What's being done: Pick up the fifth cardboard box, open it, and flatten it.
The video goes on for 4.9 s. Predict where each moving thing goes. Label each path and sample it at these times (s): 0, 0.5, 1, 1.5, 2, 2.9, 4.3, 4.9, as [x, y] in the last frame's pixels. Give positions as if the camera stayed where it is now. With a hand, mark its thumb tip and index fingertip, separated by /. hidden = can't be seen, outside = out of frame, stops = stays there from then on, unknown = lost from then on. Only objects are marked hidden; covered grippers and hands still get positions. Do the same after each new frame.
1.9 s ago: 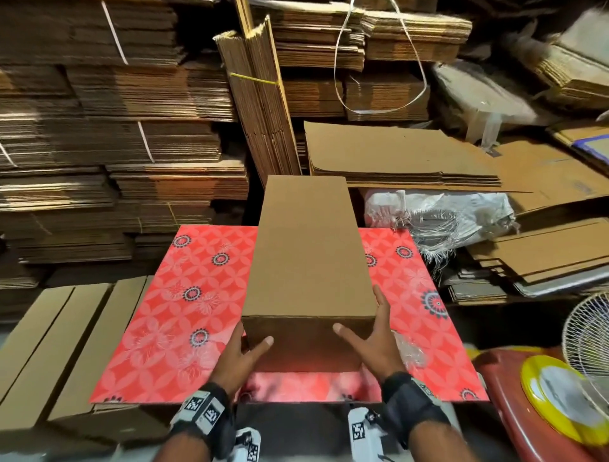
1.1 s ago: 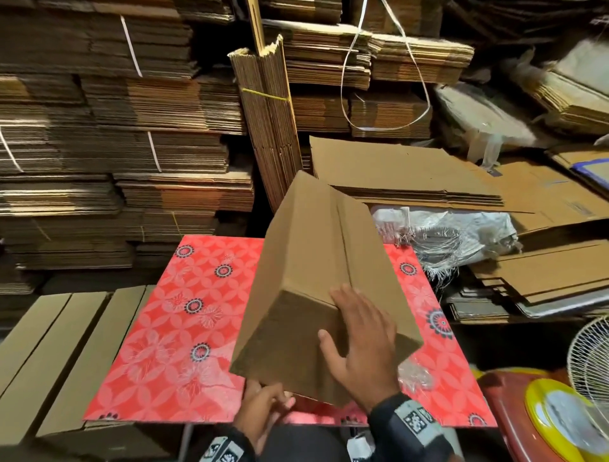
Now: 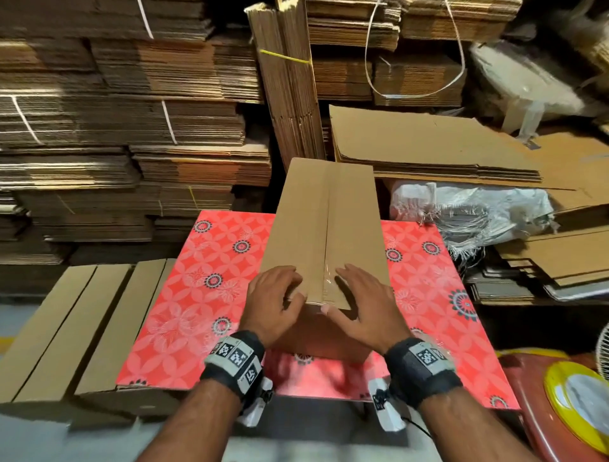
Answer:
brown cardboard box: [325, 255] [314, 239] [308, 232] [305, 237] [306, 238] [321, 236] [311, 254] [283, 261]
strip of clear packing tape: [329, 229] [329, 229] [329, 229] [333, 224] [334, 223] [324, 217] [322, 231] [342, 245]
left hand: [301, 295]/[302, 282] [278, 269]/[287, 263] [273, 269]/[284, 262] [273, 271]/[285, 264] [286, 283]/[284, 265] [308, 286]/[282, 242] [269, 300]/[223, 255] [219, 295]/[196, 237]
right hand: [325, 308]/[336, 271] [320, 311]/[327, 269] [300, 299]/[302, 290] [305, 276]/[311, 270] [311, 271]/[315, 274] [323, 255]/[326, 255] [276, 236]/[271, 239] [249, 236]/[250, 238]

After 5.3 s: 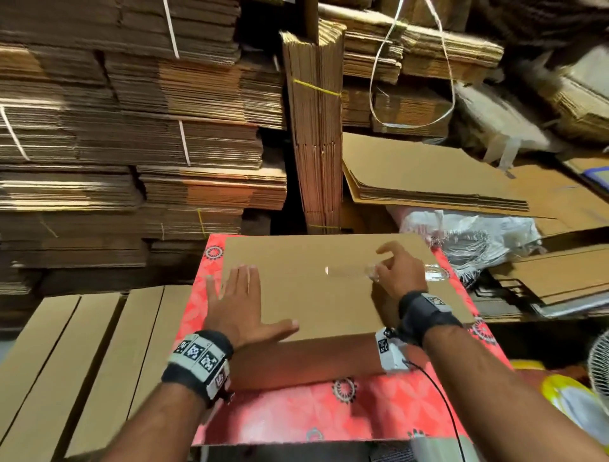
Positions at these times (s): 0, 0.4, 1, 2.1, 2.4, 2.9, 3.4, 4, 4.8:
brown cardboard box: [338, 305] [337, 299] [324, 304] [323, 302] [319, 301] [310, 294] [331, 288] [333, 287] [362, 280]
strip of clear packing tape: [381, 272] [384, 276] [417, 269] [381, 272] [411, 266] [435, 262] [446, 269] [425, 269] [450, 365]
left hand: [297, 320]/[253, 266] [322, 325]/[283, 273] [311, 321]/[275, 270] [382, 321]/[352, 273] [401, 334]/[356, 270] [378, 330]/[342, 268] [431, 299]/[389, 269] [439, 320]/[391, 269] [457, 315]/[406, 270]
right hand: [379, 268]/[377, 254] [307, 274]/[325, 281] [430, 265]/[432, 251] [390, 272]/[381, 271] [375, 279]/[380, 270] [447, 260]/[435, 255] [452, 267]/[444, 261] [431, 273]/[431, 264] [461, 404]/[448, 371]

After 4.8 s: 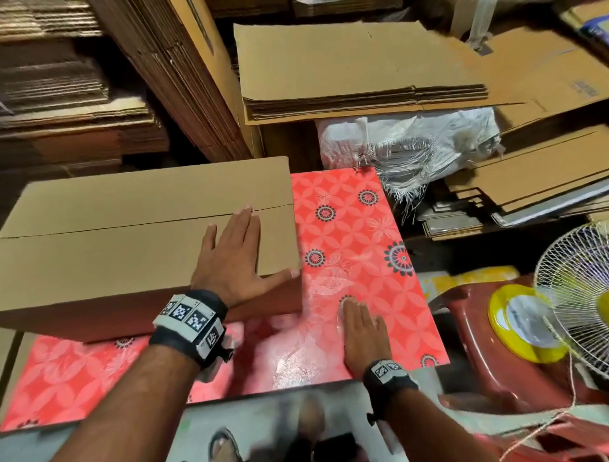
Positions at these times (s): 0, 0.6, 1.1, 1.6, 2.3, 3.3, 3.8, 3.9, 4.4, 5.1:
brown cardboard box: [152, 246] [140, 253] [141, 257] [131, 271] [109, 268] [130, 254] [143, 225] [135, 225] [154, 237] [139, 210]
left hand: [294, 270]/[254, 215] [295, 269]/[254, 214] [230, 280]/[200, 209] [114, 270]/[95, 209] [116, 360]/[102, 295] [152, 329]/[152, 248] [163, 308]/[157, 242] [153, 302]/[154, 242] [86, 216]/[98, 184] [45, 183]/[59, 146]
right hand: [351, 347]/[346, 313] [329, 324]/[343, 286] [244, 220]/[244, 196] [174, 205]/[183, 190] [136, 338]/[146, 302] [155, 176]/[155, 160] [173, 133]/[169, 100] [169, 148]/[164, 112] [208, 218]/[192, 158] [232, 154]/[227, 95]

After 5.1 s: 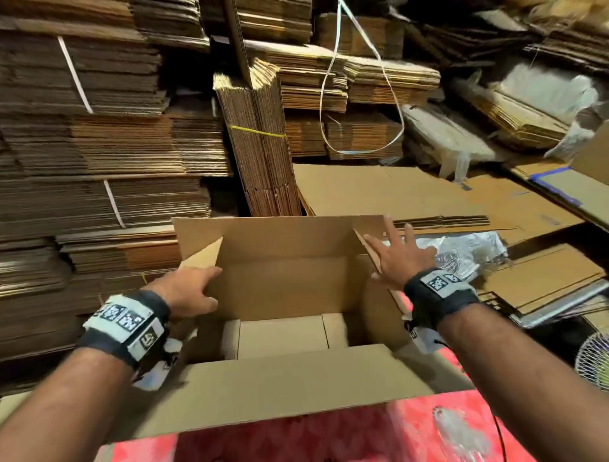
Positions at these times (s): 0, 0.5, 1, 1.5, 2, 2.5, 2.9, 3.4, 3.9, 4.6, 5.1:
brown cardboard box: [290, 324] [292, 320] [304, 322] [308, 321] [295, 309] [305, 305] [299, 331] [305, 320] [307, 326] [338, 346] [320, 321]
left hand: [216, 300]/[221, 266] [165, 293]/[169, 254] [264, 448]/[274, 347] [203, 307]/[156, 270] [195, 327]/[154, 334] [204, 328]/[157, 293] [226, 339]/[197, 308] [301, 452]/[287, 364] [283, 449]/[288, 368] [312, 370]/[283, 371] [299, 353]/[286, 288]
right hand: [369, 275]/[365, 232] [406, 260]/[406, 246] [344, 428]/[303, 353] [389, 296]/[446, 249] [389, 318]/[404, 314] [381, 319]/[411, 275] [367, 313]/[377, 286] [328, 416]/[326, 354] [355, 447]/[332, 355] [399, 347]/[387, 337] [361, 282]/[353, 269]

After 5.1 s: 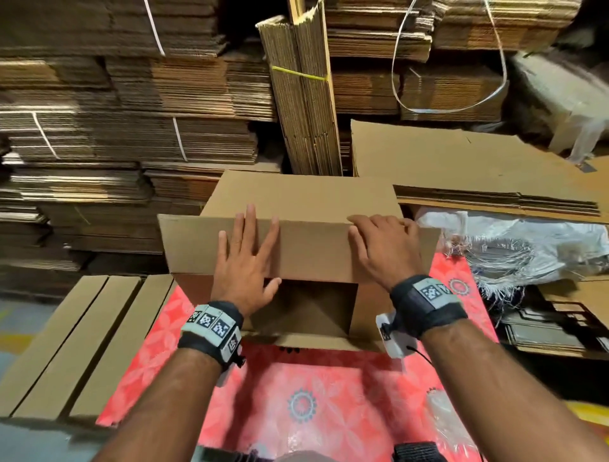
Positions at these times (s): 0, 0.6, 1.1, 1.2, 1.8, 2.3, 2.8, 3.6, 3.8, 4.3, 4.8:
brown cardboard box: [303, 257] [302, 253] [298, 271] [301, 273] [321, 269] [306, 268] [259, 299] [251, 309] [251, 309] [247, 311] [242, 303]
left hand: [282, 283]/[273, 218] [278, 293]/[281, 242] [276, 289]/[276, 240] [283, 290]/[282, 241] [240, 270]/[180, 257] [174, 322]/[181, 274] [118, 352]/[111, 348] [185, 419]/[198, 370] [183, 428]/[196, 376] [175, 412]/[194, 372] [173, 375]/[177, 372]
right hand: [352, 229]/[352, 217] [358, 298]/[364, 254] [411, 338]/[422, 284] [384, 309]/[398, 264] [323, 272]/[336, 244] [318, 271]/[333, 243] [232, 329]/[244, 299] [236, 408]/[258, 370] [244, 398]/[273, 364] [307, 389]/[302, 387] [320, 360]/[305, 365]

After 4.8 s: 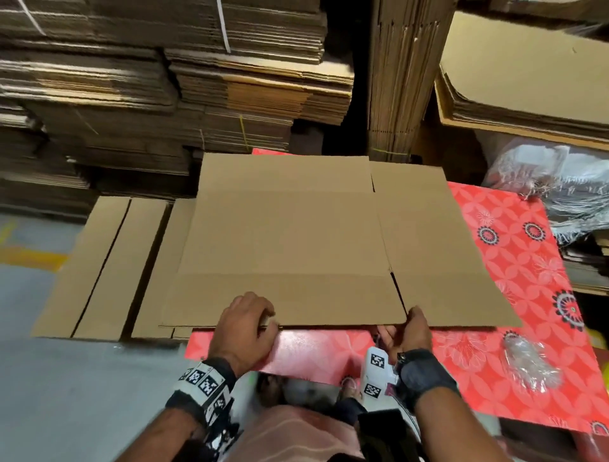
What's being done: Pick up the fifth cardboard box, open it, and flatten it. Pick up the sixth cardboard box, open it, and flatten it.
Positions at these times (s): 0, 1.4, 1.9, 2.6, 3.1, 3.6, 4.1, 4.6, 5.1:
brown cardboard box: [328, 246] [385, 251] [562, 178] outside outside outside outside outside outside
left hand: [275, 324]/[273, 318] [276, 286]/[249, 282] [439, 174]/[388, 177] outside outside [581, 90]/[565, 86] [571, 89]/[564, 81] [508, 158]/[525, 119] [555, 155]/[553, 122]
right hand: [411, 306]/[394, 310] [476, 272]/[481, 269] outside outside outside outside outside [597, 152]/outside [606, 159]/outside

